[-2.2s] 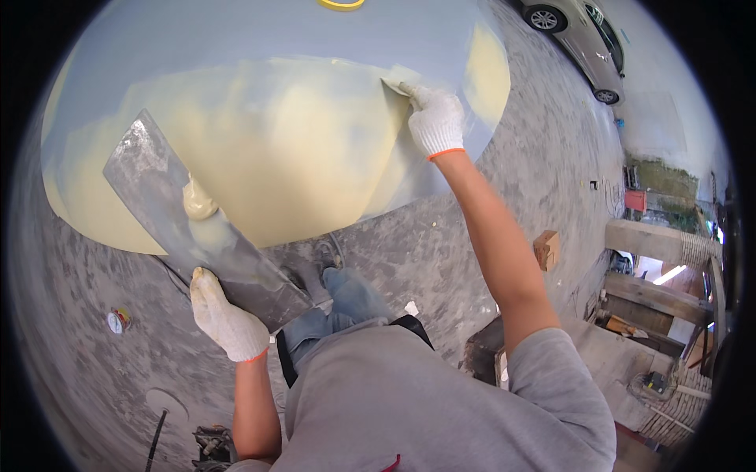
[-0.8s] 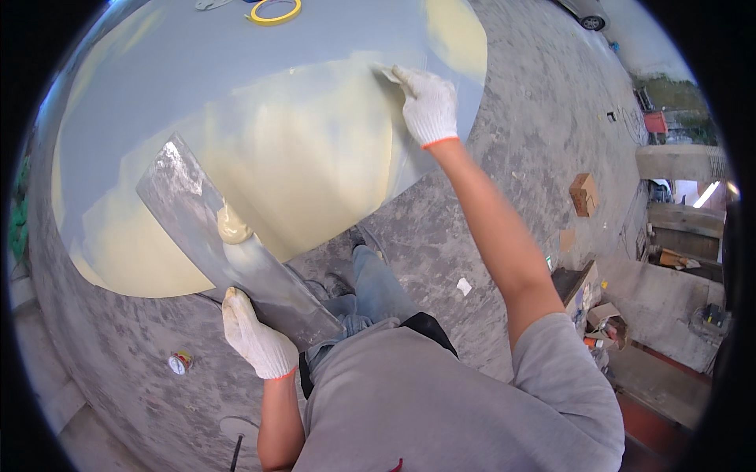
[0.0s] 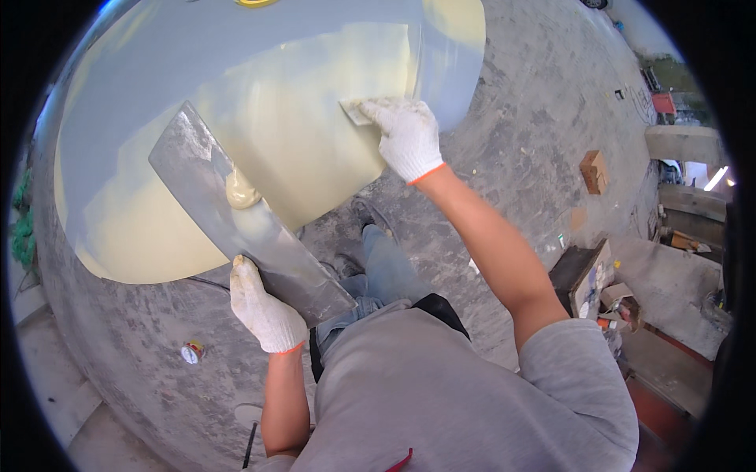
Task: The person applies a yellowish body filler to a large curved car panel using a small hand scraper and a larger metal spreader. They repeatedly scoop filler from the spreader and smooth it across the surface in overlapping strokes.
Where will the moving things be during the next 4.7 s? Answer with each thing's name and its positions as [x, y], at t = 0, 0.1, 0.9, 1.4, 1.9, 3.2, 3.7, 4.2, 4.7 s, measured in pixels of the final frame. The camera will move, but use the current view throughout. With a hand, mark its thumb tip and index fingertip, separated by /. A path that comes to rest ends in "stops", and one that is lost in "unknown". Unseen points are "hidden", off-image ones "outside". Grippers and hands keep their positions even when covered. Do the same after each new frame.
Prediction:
large metal spreader plate: [242, 221] [243, 221] [265, 188] [217, 214] [220, 255] [216, 178] [210, 216] [215, 229] [248, 186]
small hand scraper: [369, 111] [370, 129] [354, 236] [380, 35] [367, 46] [403, 76] [376, 58] [375, 173] [346, 225]
left hand: [238, 261]/[245, 248] [238, 263]/[243, 249] [267, 222]/[278, 212] [218, 250]/[218, 236] [220, 283]/[226, 264] [209, 210]/[214, 195] [206, 246]/[209, 233] [208, 255]/[213, 240] [245, 212]/[253, 201]
right hand: [386, 127]/[359, 106] [381, 148]/[357, 125] [372, 265]/[361, 232] [395, 39]/[379, 26] [376, 60]/[352, 52] [426, 90]/[411, 73] [397, 68]/[376, 56] [375, 192]/[358, 174] [370, 252]/[355, 221]

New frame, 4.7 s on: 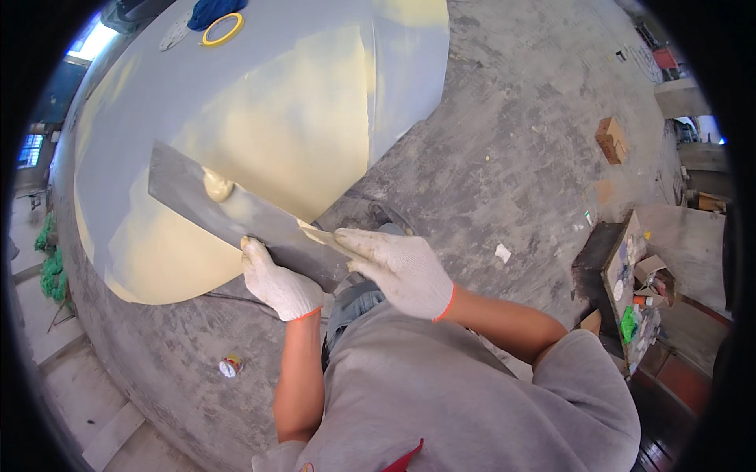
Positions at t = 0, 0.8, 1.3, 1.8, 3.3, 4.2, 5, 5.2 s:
large metal spreader plate: [244, 216] [234, 236] [242, 246] [246, 241] [213, 226] [274, 113] [210, 309] [213, 309]
small hand scraper: [331, 241] [368, 52] [375, 144] [346, 219] [274, 65] [363, 152] [331, 316] [297, 314]
left hand: [244, 241]/[253, 228] [231, 261]/[236, 248] [234, 271]/[242, 256] [238, 264]/[248, 252] [219, 251]/[226, 242] [344, 221]/[341, 213] [245, 335]/[256, 320] [245, 340]/[255, 324]
right hand: [357, 263]/[339, 236] [390, 58]/[369, 49] [387, 158]/[367, 142] [363, 227]/[349, 209] [298, 60]/[273, 69] [361, 119]/[355, 88] [347, 325]/[319, 300] [321, 345]/[298, 312]

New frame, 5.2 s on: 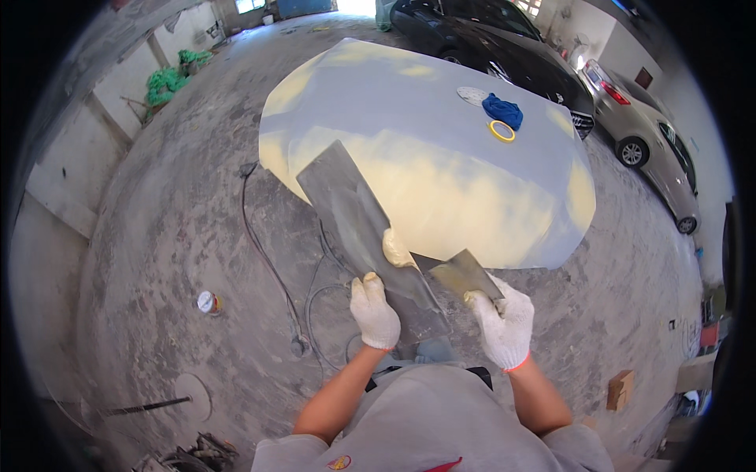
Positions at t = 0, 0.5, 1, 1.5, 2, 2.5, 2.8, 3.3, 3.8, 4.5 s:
large metal spreader plate: [369, 236] [338, 219] [527, 249] [564, 254] [559, 232] [443, 201] [400, 219] [405, 214] [412, 216] [414, 221]
small hand scraper: [467, 277] [463, 293] [543, 278] [597, 269] [602, 253] [572, 226] [557, 207] [558, 206] [556, 205] [533, 237]
left hand: [368, 273]/[371, 277] [341, 250]/[338, 254] [505, 311]/[497, 305] [559, 276]/[549, 279] [560, 261]/[551, 263] [442, 217]/[428, 220] [394, 230]/[382, 238] [395, 225]/[386, 231] [399, 220]/[392, 232] [400, 223]/[391, 234]
right hand: [462, 305]/[460, 280] [477, 295]/[482, 276] [571, 258]/[571, 244] [589, 285]/[593, 271] [596, 271]/[594, 252] [578, 219]/[575, 212] [561, 212]/[558, 203] [563, 211]/[560, 203] [563, 209]/[557, 201] [539, 244]/[535, 233]

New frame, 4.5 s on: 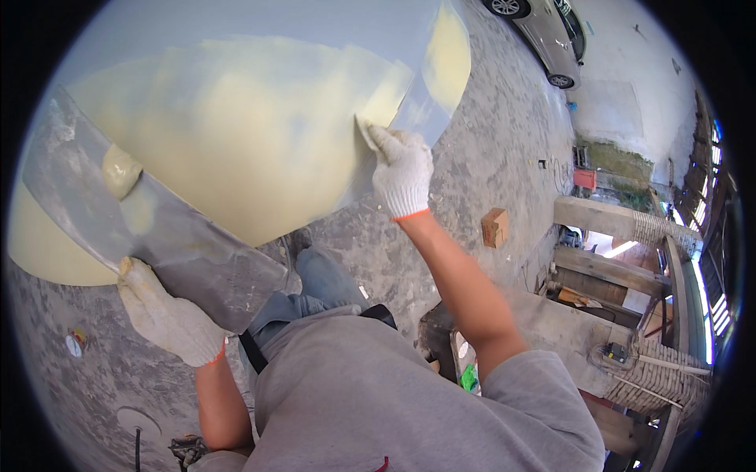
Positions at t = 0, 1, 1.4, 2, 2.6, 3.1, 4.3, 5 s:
large metal spreader plate: [148, 216] [145, 224] [139, 240] [139, 249] [179, 174] [153, 226] [159, 228] [151, 217]
small hand scraper: [370, 133] [382, 105] [346, 156] [294, 245] [390, 178] [393, 69] [292, 244] [391, 65]
left hand: [122, 261]/[131, 254] [123, 273]/[130, 262] [118, 287]/[123, 272] [123, 286]/[128, 271] [162, 218]/[160, 203] [139, 271]/[139, 257] [144, 258]/[150, 252] [127, 258]/[138, 242]
right hand: [382, 143]/[373, 126] [389, 115]/[380, 97] [357, 176]/[344, 152] [298, 259]/[292, 239] [388, 190]/[380, 168] [402, 83]/[392, 65] [302, 265]/[296, 239] [403, 79]/[395, 61]

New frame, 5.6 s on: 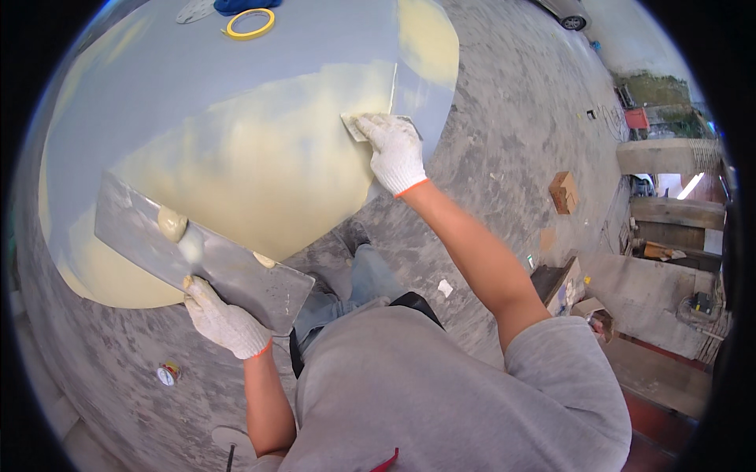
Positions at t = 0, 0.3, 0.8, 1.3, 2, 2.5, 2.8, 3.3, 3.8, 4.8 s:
large metal spreader plate: [198, 254] [195, 256] [195, 253] [228, 211] [238, 258] [223, 263] [220, 266] [259, 243] [379, 110] [497, 73]
small hand scraper: [376, 126] [364, 169] [339, 236] [393, 176] [388, 114] [368, 183] [361, 194] [371, 270] [472, 171] [541, 126]
left hand: [184, 280]/[192, 271] [181, 279]/[187, 269] [183, 273]/[189, 270] [209, 232]/[215, 231] [224, 286]/[235, 278] [209, 290]/[219, 284] [209, 290]/[220, 282] [252, 279]/[264, 273] [434, 192]/[421, 182] [506, 98]/[496, 109]
right hand: [376, 138]/[357, 119] [366, 186]/[349, 164] [337, 253]/[324, 234] [400, 184]/[377, 171] [390, 130]/[372, 114] [365, 207]/[351, 191] [357, 218]/[343, 204] [389, 292]/[369, 265] [487, 160]/[481, 134] [551, 132]/[543, 117]

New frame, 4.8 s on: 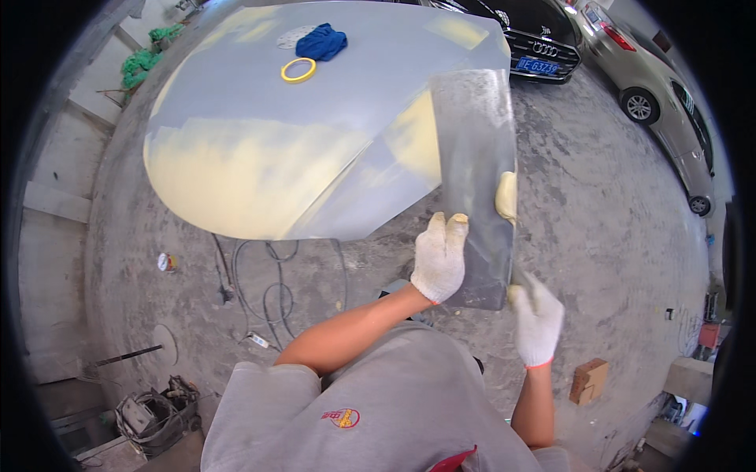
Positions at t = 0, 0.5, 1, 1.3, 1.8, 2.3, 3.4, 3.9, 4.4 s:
large metal spreader plate: [476, 186] [557, 109] [465, 106] [424, 111] [275, 270] [284, 251] [306, 197] [307, 194] [315, 208]
small hand scraper: [517, 277] [599, 230] [533, 119] [492, 138] [417, 133] [407, 138] [418, 156] [425, 159] [406, 114]
left hand: [464, 218]/[460, 229] [546, 157]/[537, 164] [488, 149]/[477, 155] [466, 173]/[452, 179] [289, 289]/[292, 283] [293, 274]/[295, 268] [311, 216]/[317, 215] [311, 213]/[316, 214] [324, 227]/[325, 228]
right hand: [526, 290]/[531, 268] [614, 220]/[606, 211] [538, 135]/[530, 112] [507, 147]/[489, 133] [432, 143]/[413, 133] [410, 155]/[392, 147] [419, 175]/[400, 170] [434, 172]/[412, 163] [411, 126]/[391, 122]

